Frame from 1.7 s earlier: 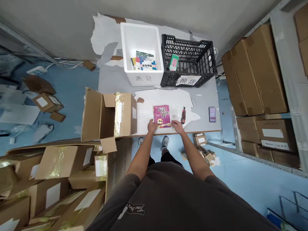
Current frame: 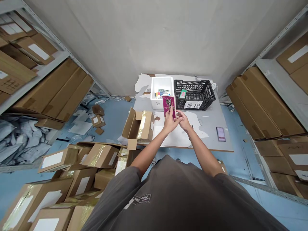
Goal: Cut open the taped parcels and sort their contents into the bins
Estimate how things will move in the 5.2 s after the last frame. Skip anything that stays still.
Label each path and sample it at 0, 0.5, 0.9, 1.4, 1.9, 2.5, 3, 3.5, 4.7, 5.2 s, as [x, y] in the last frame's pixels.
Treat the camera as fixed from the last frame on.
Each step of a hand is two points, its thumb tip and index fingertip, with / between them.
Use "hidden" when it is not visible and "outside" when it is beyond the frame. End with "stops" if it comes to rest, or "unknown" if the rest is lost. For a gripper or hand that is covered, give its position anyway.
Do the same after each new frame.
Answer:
magenta book: [169, 107] [169, 112] [171, 111] [168, 108] [166, 108] [165, 92] stops
left hand: [180, 119]/[172, 106] [165, 120]/[162, 107] [164, 117]/[158, 107] [165, 116]/[158, 102] [153, 111]/[154, 100] [156, 82]/[150, 80] [157, 91]/[153, 85] [164, 138]/[163, 131] [134, 139]/[137, 133] [136, 143]/[137, 143]
right hand: [172, 120]/[174, 111] [175, 119]/[177, 113] [176, 119]/[179, 113] [168, 122]/[170, 112] [167, 111]/[171, 106] [170, 81]/[171, 81] [174, 93]/[176, 91] [180, 135]/[183, 132] [136, 127]/[137, 126] [145, 144]/[144, 133]

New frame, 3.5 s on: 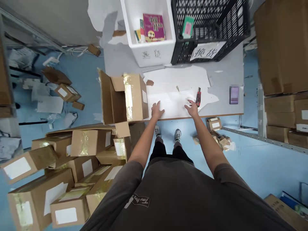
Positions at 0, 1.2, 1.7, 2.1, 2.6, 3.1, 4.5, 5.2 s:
open cardboard box: [124, 98] [128, 100] [131, 102] [171, 100] [287, 150] [221, 126] stops
taped cardboard parcel with torn label: [38, 200] [38, 200] [38, 200] [38, 200] [38, 200] [38, 200] [38, 200] [55, 196]
translucent white wrapping: hidden [121, 100] [123, 101] [164, 100] [290, 147] [276, 160] hidden hidden
left hand: [163, 110]/[161, 101] [123, 123]/[124, 115] [127, 126]/[129, 125] [159, 130]/[162, 128] [257, 155]/[260, 156] [262, 151]/[271, 148] [68, 222]/outside [64, 203]/[39, 206]
right hand: [184, 104]/[187, 100] [120, 106]/[121, 103] [141, 124]/[134, 111] [176, 128]/[174, 115] [263, 164]/[277, 157] [282, 163]/[299, 159] [56, 215]/outside [58, 197]/[31, 203]

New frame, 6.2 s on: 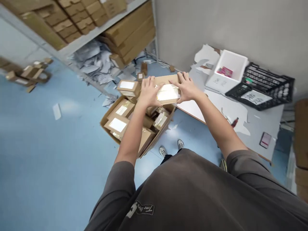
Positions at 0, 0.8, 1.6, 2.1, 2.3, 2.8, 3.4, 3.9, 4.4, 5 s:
taped cardboard parcel with torn label: [166, 90] [222, 103] [221, 101] [217, 103] [216, 103] [220, 100] [218, 98] [219, 100] stops
left hand: [161, 109]/[163, 82] [210, 112]/[214, 100] [212, 100]/[211, 93] [205, 110]/[212, 102] [203, 109]/[209, 104] [212, 98]/[213, 95] [207, 104]/[209, 97] [211, 96]/[211, 89] [206, 107]/[208, 100] [210, 97]/[210, 91]
right hand: [175, 106]/[169, 79] [222, 115]/[225, 101] [226, 108]/[233, 102] [216, 116]/[221, 106] [216, 119]/[218, 111] [226, 108]/[227, 102] [221, 112]/[222, 105] [228, 104]/[231, 97] [221, 113]/[222, 108] [228, 104]/[229, 99]

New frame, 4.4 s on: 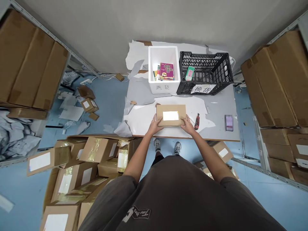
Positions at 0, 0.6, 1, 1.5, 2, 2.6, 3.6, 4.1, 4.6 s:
red and black utility knife: [197, 121] [197, 121] [197, 121] [199, 121] [201, 114] [164, 108] [161, 110] [166, 117] [179, 130]
left hand: [163, 126]/[162, 116] [161, 114]/[158, 106] [166, 120]/[160, 112] [166, 120]/[161, 108] [165, 120]/[155, 108] [166, 119]/[159, 107] stops
right hand: [180, 125]/[180, 117] [182, 112]/[182, 105] [188, 119]/[188, 112] [199, 122]/[201, 119] [197, 118]/[199, 114] [166, 110]/[166, 107] [164, 114]/[165, 109] [168, 121]/[169, 117] [181, 133]/[180, 129]

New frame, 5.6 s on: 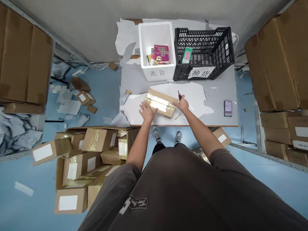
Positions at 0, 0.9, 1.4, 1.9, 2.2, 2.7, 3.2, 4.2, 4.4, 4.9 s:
taped cardboard parcel with torn label: [160, 103] [157, 106] [157, 105] [157, 107] [157, 105] [157, 106] [157, 107] stops
red and black utility knife: [180, 96] [179, 108] [179, 110] [184, 113] [180, 109] [179, 108] [180, 108] [181, 105] [180, 106] [179, 108]
left hand: [156, 108]/[146, 102] [166, 118]/[166, 106] [166, 117]/[167, 103] [167, 108]/[167, 100] [166, 107]/[167, 96] [166, 105]/[166, 98] [166, 106]/[165, 98] [164, 104]/[165, 100] [164, 104]/[164, 100] [163, 109]/[166, 103]
right hand: [171, 103]/[180, 98] [178, 108]/[177, 109] [175, 109]/[178, 111] [180, 112]/[182, 114] [181, 109]/[180, 111] [179, 110]/[178, 107] [180, 110]/[178, 107] [180, 107]/[178, 104] [181, 106]/[179, 104] [180, 109]/[178, 107]

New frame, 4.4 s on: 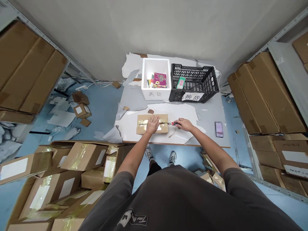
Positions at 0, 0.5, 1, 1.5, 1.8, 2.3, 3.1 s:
red and black utility knife: [175, 124] [173, 126] [173, 126] [174, 126] [174, 125] [172, 123] [179, 118]
right hand: [176, 124]/[174, 122] [174, 127]/[172, 125] [174, 127]/[173, 125] [174, 127]/[173, 125] [174, 127]/[172, 125] [172, 125]/[171, 122] [179, 120]/[178, 118]

